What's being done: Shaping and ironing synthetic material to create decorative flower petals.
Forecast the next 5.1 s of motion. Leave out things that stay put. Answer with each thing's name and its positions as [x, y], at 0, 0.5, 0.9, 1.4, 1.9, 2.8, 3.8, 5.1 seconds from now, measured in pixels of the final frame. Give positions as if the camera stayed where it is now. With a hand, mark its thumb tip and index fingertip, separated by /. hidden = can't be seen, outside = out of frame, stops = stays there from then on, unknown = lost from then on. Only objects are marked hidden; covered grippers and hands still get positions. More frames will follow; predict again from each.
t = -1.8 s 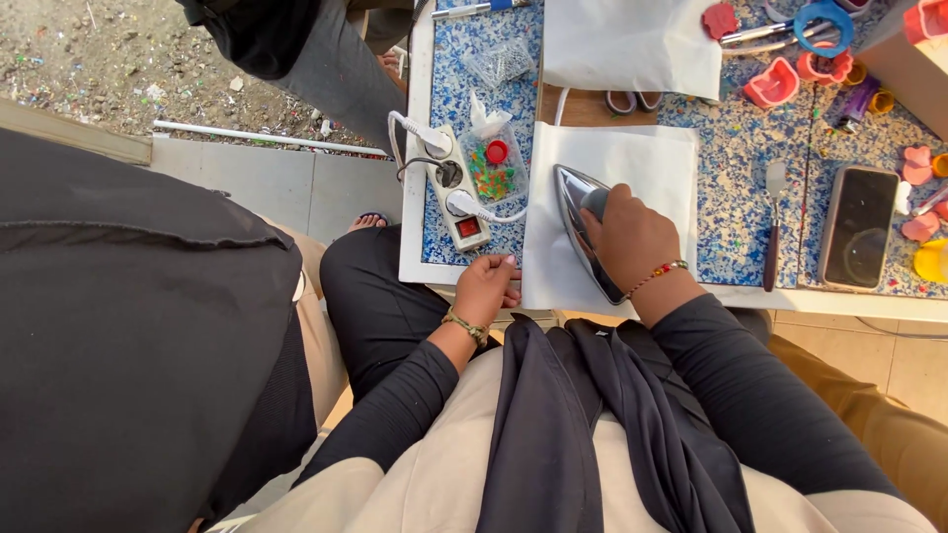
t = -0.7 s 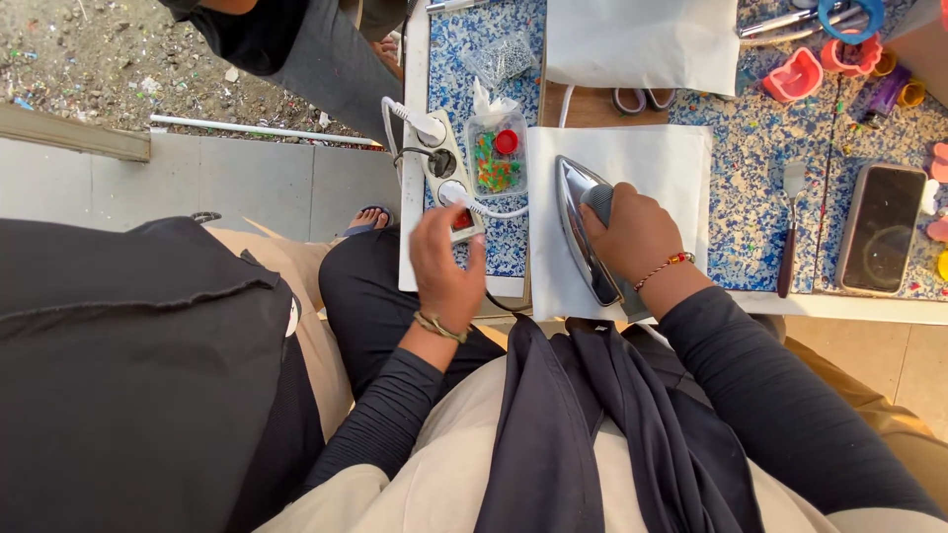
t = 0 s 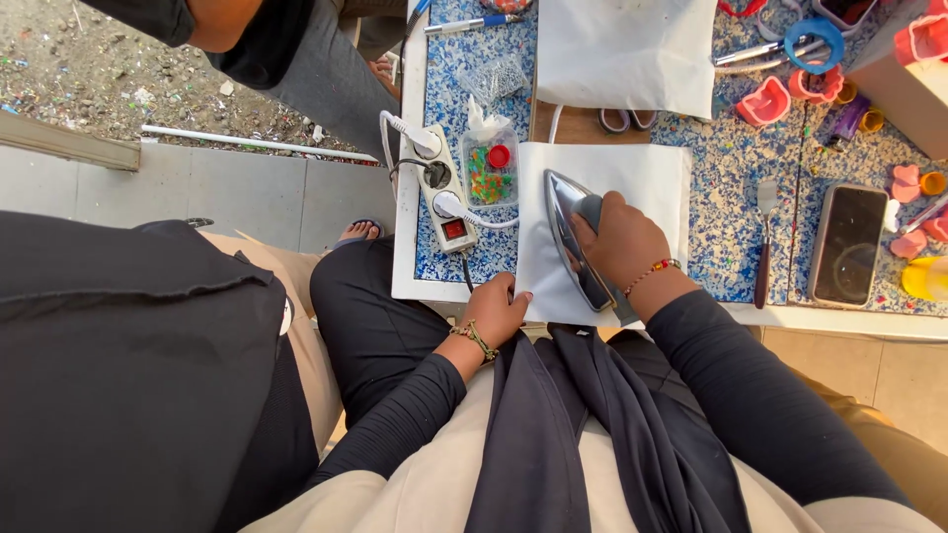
gray and chrome clothes iron: [579, 237] [594, 243] [602, 213] [639, 258] [589, 256] [580, 209] [627, 244] [577, 183]
left hand: [529, 298]/[511, 298] [530, 298]/[512, 297] [531, 303]/[512, 301] [531, 305]/[513, 302] [533, 273]/[509, 277] [527, 265]/[507, 268] [529, 271]/[507, 272] [529, 264]/[510, 259]
right hand: [574, 220]/[608, 221] [591, 229]/[628, 229] [597, 188]/[634, 187] [640, 232]/[678, 232] [590, 231]/[625, 231] [579, 185]/[613, 182] [629, 211]/[667, 213] [576, 153]/[608, 153]

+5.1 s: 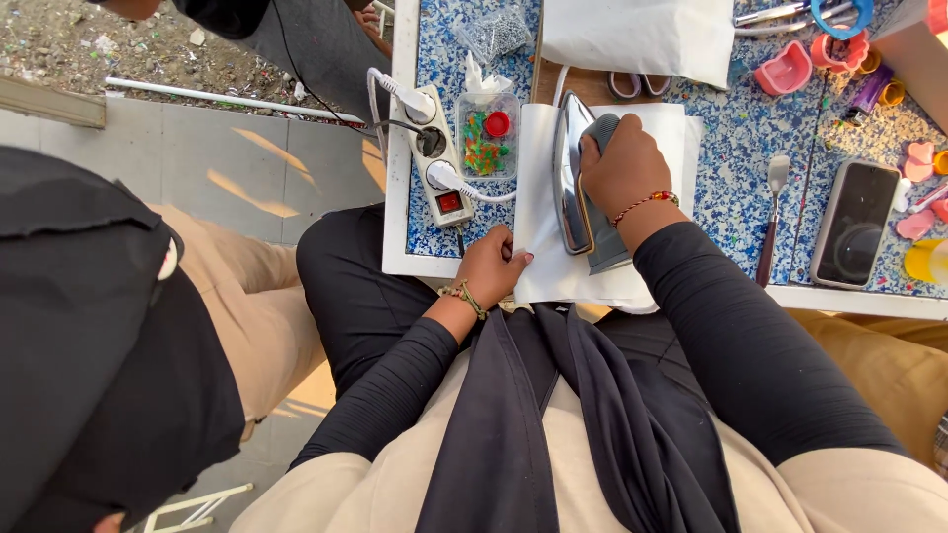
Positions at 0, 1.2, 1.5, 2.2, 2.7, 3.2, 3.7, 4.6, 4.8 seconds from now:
gray and chrome clothes iron: [584, 175] [584, 183] [603, 212] [606, 248] [603, 206] [649, 231] [589, 246] [584, 256] [594, 254]
left hand: [529, 257]/[509, 251] [522, 224]/[513, 234] [516, 225]/[509, 236] [526, 248]/[503, 247] [523, 249]/[503, 243] [524, 249]/[506, 231] stops
right hand: [585, 143]/[618, 143] [585, 152]/[620, 151] [602, 182]/[640, 182] [601, 216]/[639, 211] [602, 180]/[643, 174] [652, 197]/[692, 193] [589, 225]/[628, 219] [581, 245]/[616, 235] [591, 242]/[629, 234]

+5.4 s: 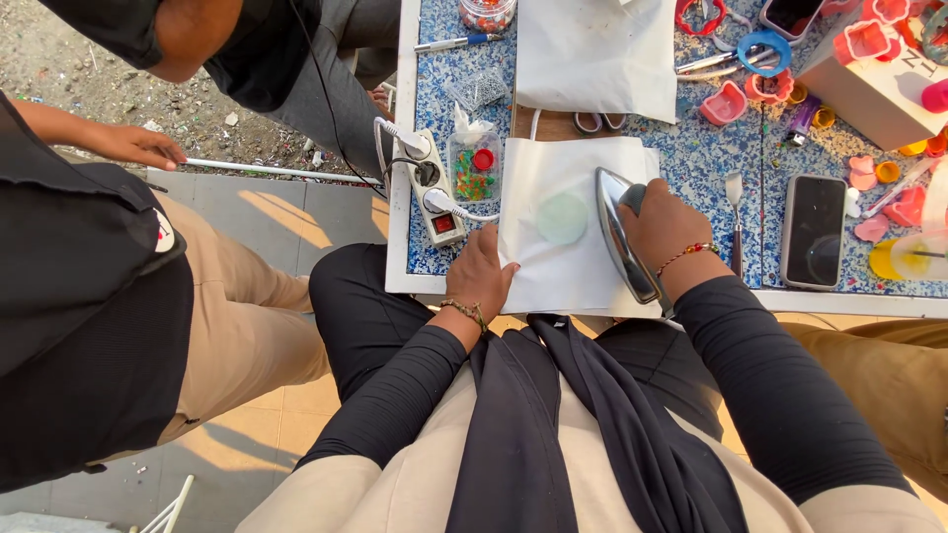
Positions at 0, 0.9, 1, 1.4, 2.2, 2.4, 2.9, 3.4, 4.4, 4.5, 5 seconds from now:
gray and chrome clothes iron: [627, 234] [577, 208] [577, 212] [631, 246] [581, 250] [582, 261] [577, 244] [639, 236] [578, 215] stops
left hand: [515, 269]/[492, 231] [512, 303]/[535, 287] [511, 303]/[534, 286] [512, 300]/[521, 268] [531, 311]/[528, 268] stops
right hand: [622, 210]/[654, 206] [573, 186]/[608, 176] [575, 191]/[609, 181] [627, 223]/[659, 217] [574, 231]/[605, 222] [574, 244]/[606, 236] [574, 225]/[604, 217] [637, 211]/[670, 204] [575, 187]/[606, 185] [577, 201]/[608, 198] [573, 193]/[604, 189]

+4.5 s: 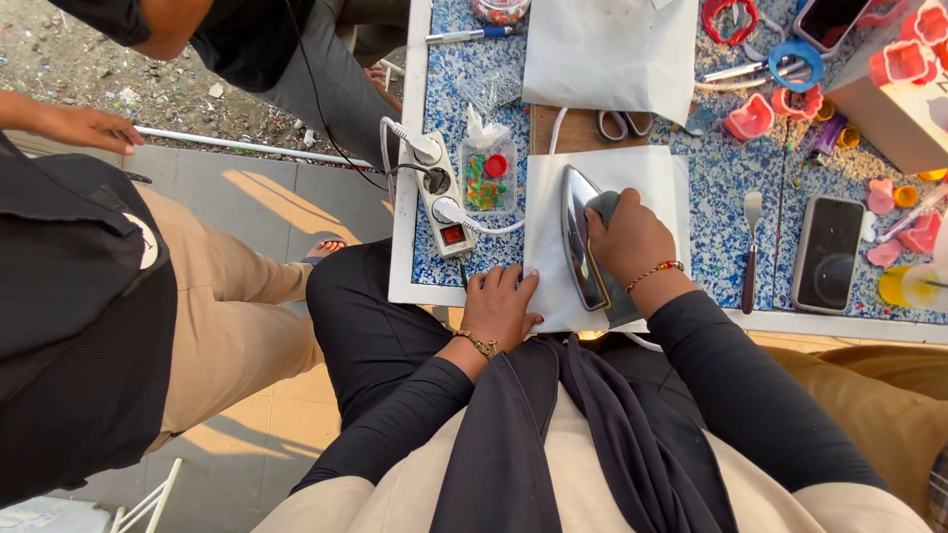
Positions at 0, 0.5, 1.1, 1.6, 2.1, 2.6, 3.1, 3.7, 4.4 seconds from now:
gray and chrome clothes iron: [592, 238] [589, 234] [639, 256] [587, 233] [579, 222] [598, 241] [628, 244] [592, 243] [583, 251]
left hand: [537, 321]/[535, 274] [536, 323]/[534, 276] [535, 320]/[534, 275] [542, 320]/[541, 273] [540, 319]/[536, 273] [537, 322]/[534, 274] [536, 313]/[522, 262] [530, 266]/[555, 227] [533, 287]/[547, 259]
right hand: [590, 215]/[622, 214] [586, 207]/[619, 204] [641, 230]/[680, 230] [583, 215]/[613, 213] [576, 201]/[606, 198] [598, 219]/[631, 215] [627, 213]/[664, 214] [592, 220]/[621, 220] [583, 225]/[610, 224]

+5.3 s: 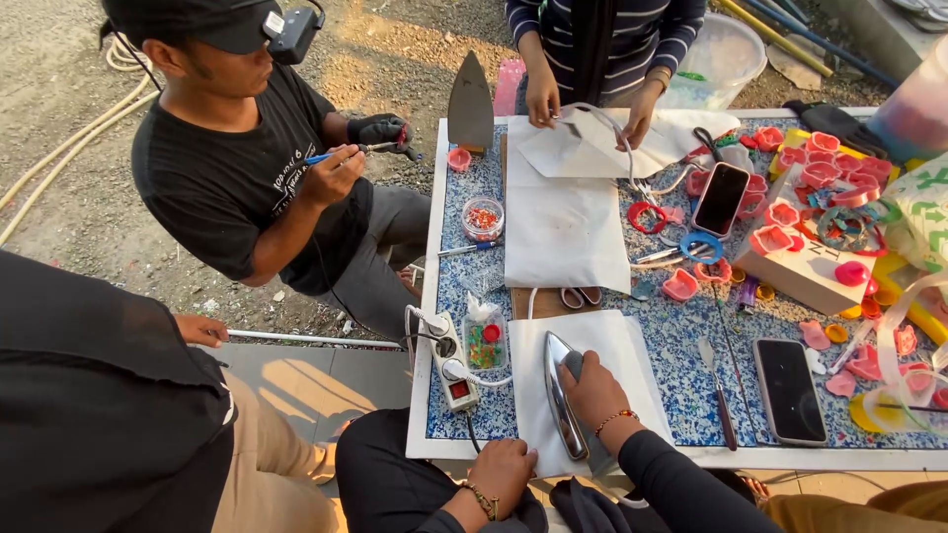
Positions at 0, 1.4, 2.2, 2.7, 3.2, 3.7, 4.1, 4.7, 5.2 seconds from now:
gray and chrome clothes iron: [569, 394] [603, 366] [519, 329] [564, 353] [656, 330] [669, 336] stops
folded white parchment paper: [587, 391] [563, 364] [551, 353] [549, 359] [555, 363] [559, 383] [561, 395] [562, 396] [570, 394]
left hand: [531, 474]/[533, 462] [512, 437]/[496, 421] [511, 428]/[488, 410] [511, 433]/[488, 418] [501, 425]/[482, 423] [500, 438]/[481, 440] [502, 451]/[481, 454] [526, 463]/[512, 452] [511, 457]/[501, 456]
right hand: [563, 368]/[585, 369] [606, 337]/[636, 330] [526, 305]/[550, 299] [572, 330]/[600, 325] [677, 346]/[707, 339] [676, 358]/[706, 353] [669, 371]/[702, 352] [599, 474]/[617, 448] [622, 473]/[642, 441]

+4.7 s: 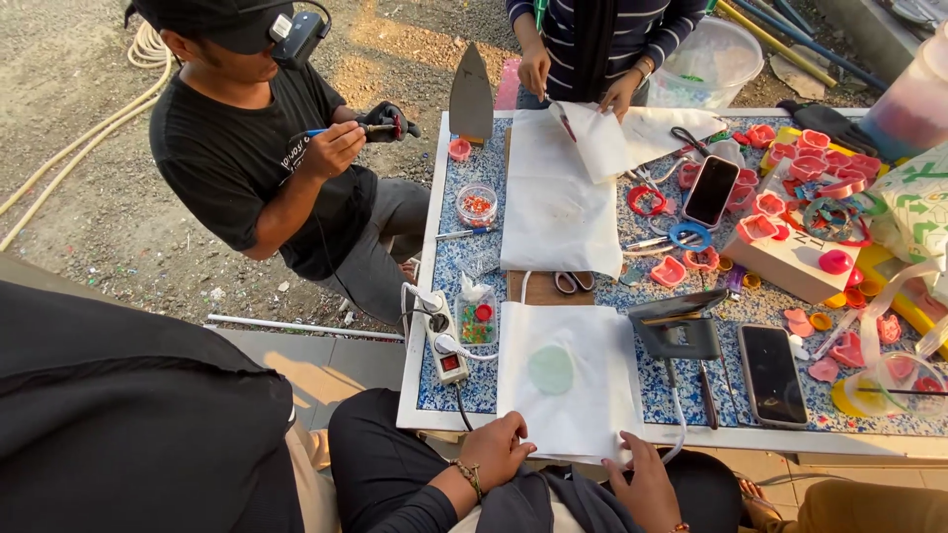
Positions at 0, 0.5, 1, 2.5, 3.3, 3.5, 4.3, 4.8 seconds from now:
dark-handled metal spatula: [705, 388] [705, 388] [705, 388] [705, 388] [705, 388] [705, 388] [719, 395] [613, 401]
left hand: [534, 446]/[519, 436] [518, 441]/[508, 440] [526, 443]/[513, 441] [555, 437]/[546, 409] [521, 375]/[521, 379] [510, 372]/[506, 366] [523, 377]/[509, 367] [516, 366]/[507, 354]
right hand: [607, 459]/[625, 434] [631, 460]/[651, 428] [646, 434]/[655, 410] [610, 453]/[614, 444] [621, 425]/[625, 416] [632, 424]/[636, 415] [700, 437]/[706, 431] [620, 440]/[625, 421]

